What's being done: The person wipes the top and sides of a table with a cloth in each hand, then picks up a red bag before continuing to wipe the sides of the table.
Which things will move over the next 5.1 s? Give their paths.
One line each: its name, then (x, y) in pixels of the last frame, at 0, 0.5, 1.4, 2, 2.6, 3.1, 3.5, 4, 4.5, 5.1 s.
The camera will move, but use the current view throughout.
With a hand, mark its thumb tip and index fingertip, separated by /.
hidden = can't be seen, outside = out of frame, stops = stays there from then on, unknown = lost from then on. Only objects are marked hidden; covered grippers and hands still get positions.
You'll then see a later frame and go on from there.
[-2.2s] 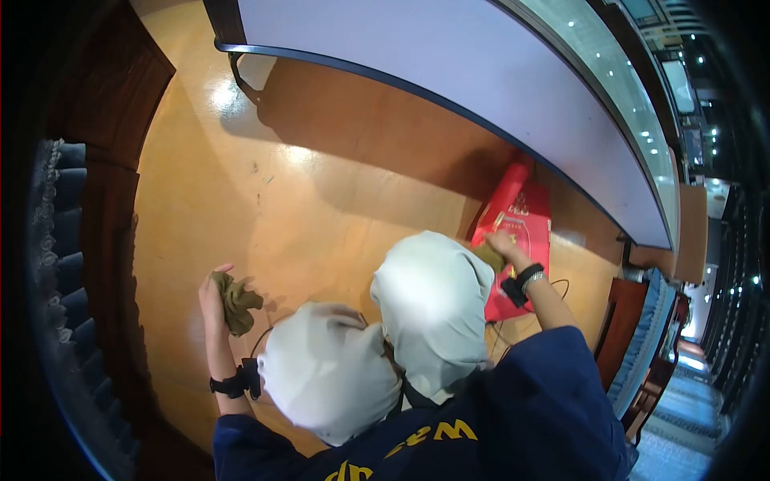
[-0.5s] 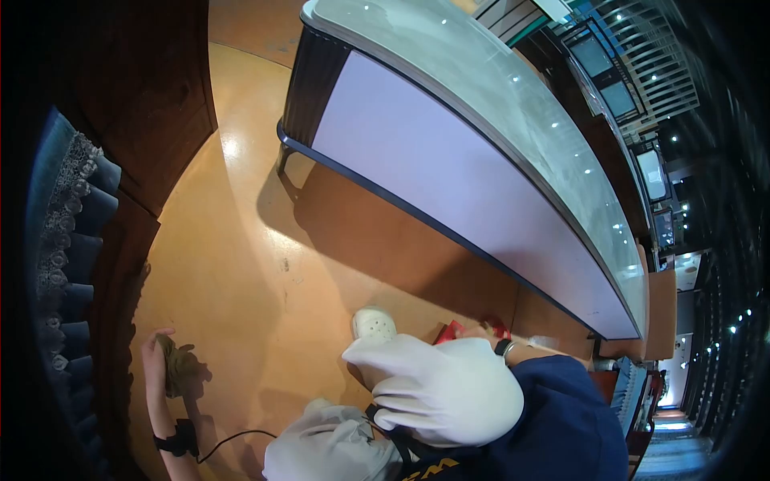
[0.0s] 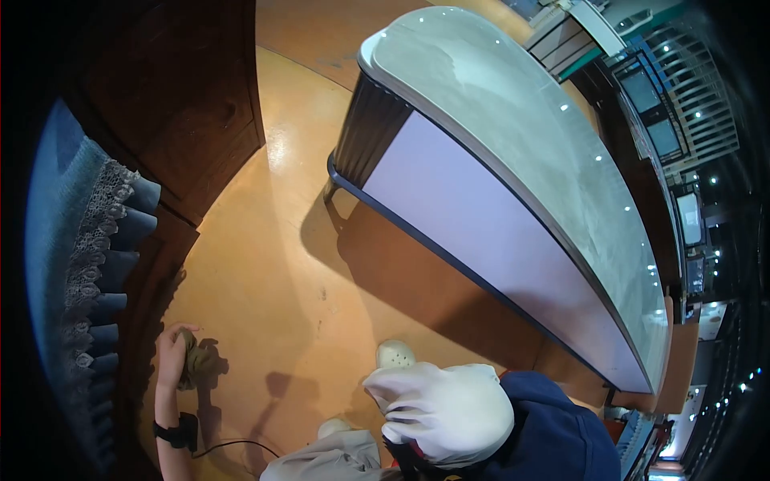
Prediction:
dark olive-brown cloth: (195, 361) (184, 364) outside (419, 143) (416, 166) (407, 157) (452, 204) (450, 202) (462, 212) (469, 218)
mustard-yellow cloth: hidden hidden (538, 355) (593, 359) (629, 328) (624, 318) (623, 320) (622, 321) (620, 320) (615, 323)
left hand: (186, 332)/(195, 333) (162, 324)/(178, 320) unknown
right hand: (426, 414)/(408, 403) (449, 366)/(445, 364) (546, 337)/(541, 337) (621, 348)/(610, 340) (659, 338)/(654, 321) (654, 326)/(648, 312) (651, 329)/(646, 313) (649, 328)/(643, 314) (648, 327)/(641, 312) (645, 326)/(637, 310)

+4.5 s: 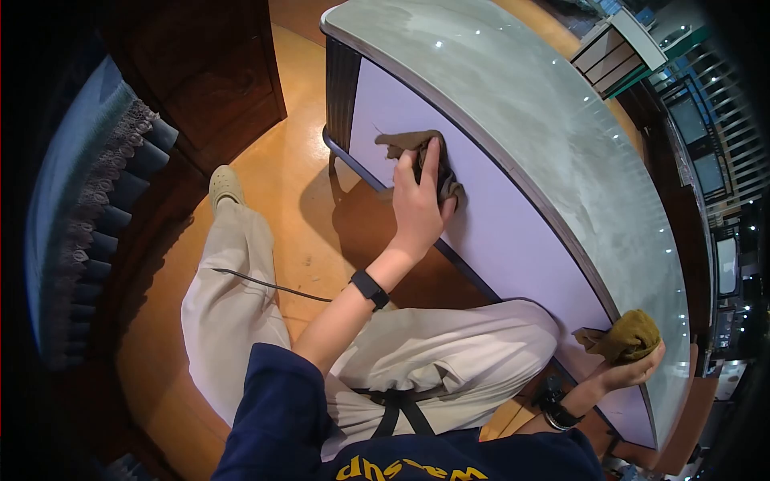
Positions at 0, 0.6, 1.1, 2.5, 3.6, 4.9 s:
dark olive-brown cloth: (423, 166) (430, 173) (429, 175) (430, 158) (399, 136) (475, 224)
mustard-yellow cloth: (626, 338) (617, 338) (556, 262) (551, 261) (546, 267) (553, 255)
left hand: (443, 195)/(432, 141) (451, 203)/(460, 161) (451, 205)/(465, 163) (438, 182)/(450, 136) (418, 161)/(420, 112) (486, 237)/(502, 201)
right hand: (660, 351)/(654, 331) (655, 345)/(648, 326) (529, 269)/(567, 253) (531, 272)/(549, 246) (533, 285)/(542, 255) (543, 276)/(589, 266)

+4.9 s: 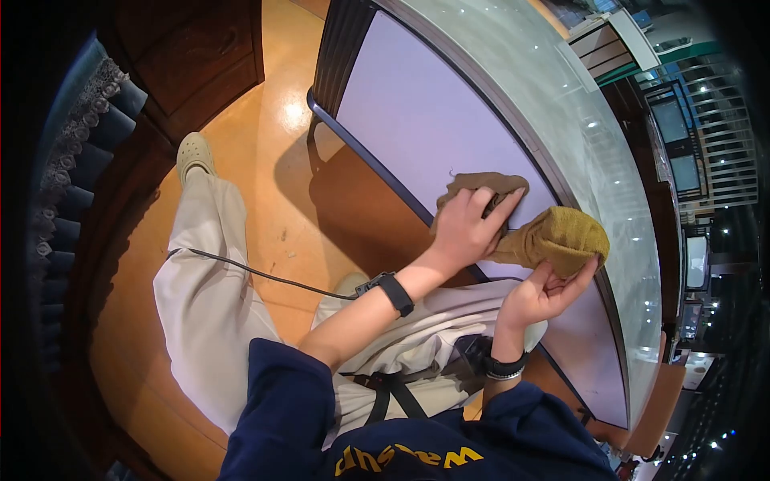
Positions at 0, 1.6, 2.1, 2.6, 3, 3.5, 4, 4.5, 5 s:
dark olive-brown cloth: (481, 202) hidden hidden (343, 149) (421, 161) (426, 221) (441, 210) (336, 121) (338, 150)
mustard-yellow cloth: (562, 240) (580, 342) (618, 303) (649, 265) (615, 240) (609, 236) (611, 233) (531, 232) (461, 207)
right hand: (550, 260)/(597, 254) (603, 329)/(602, 329) unknown

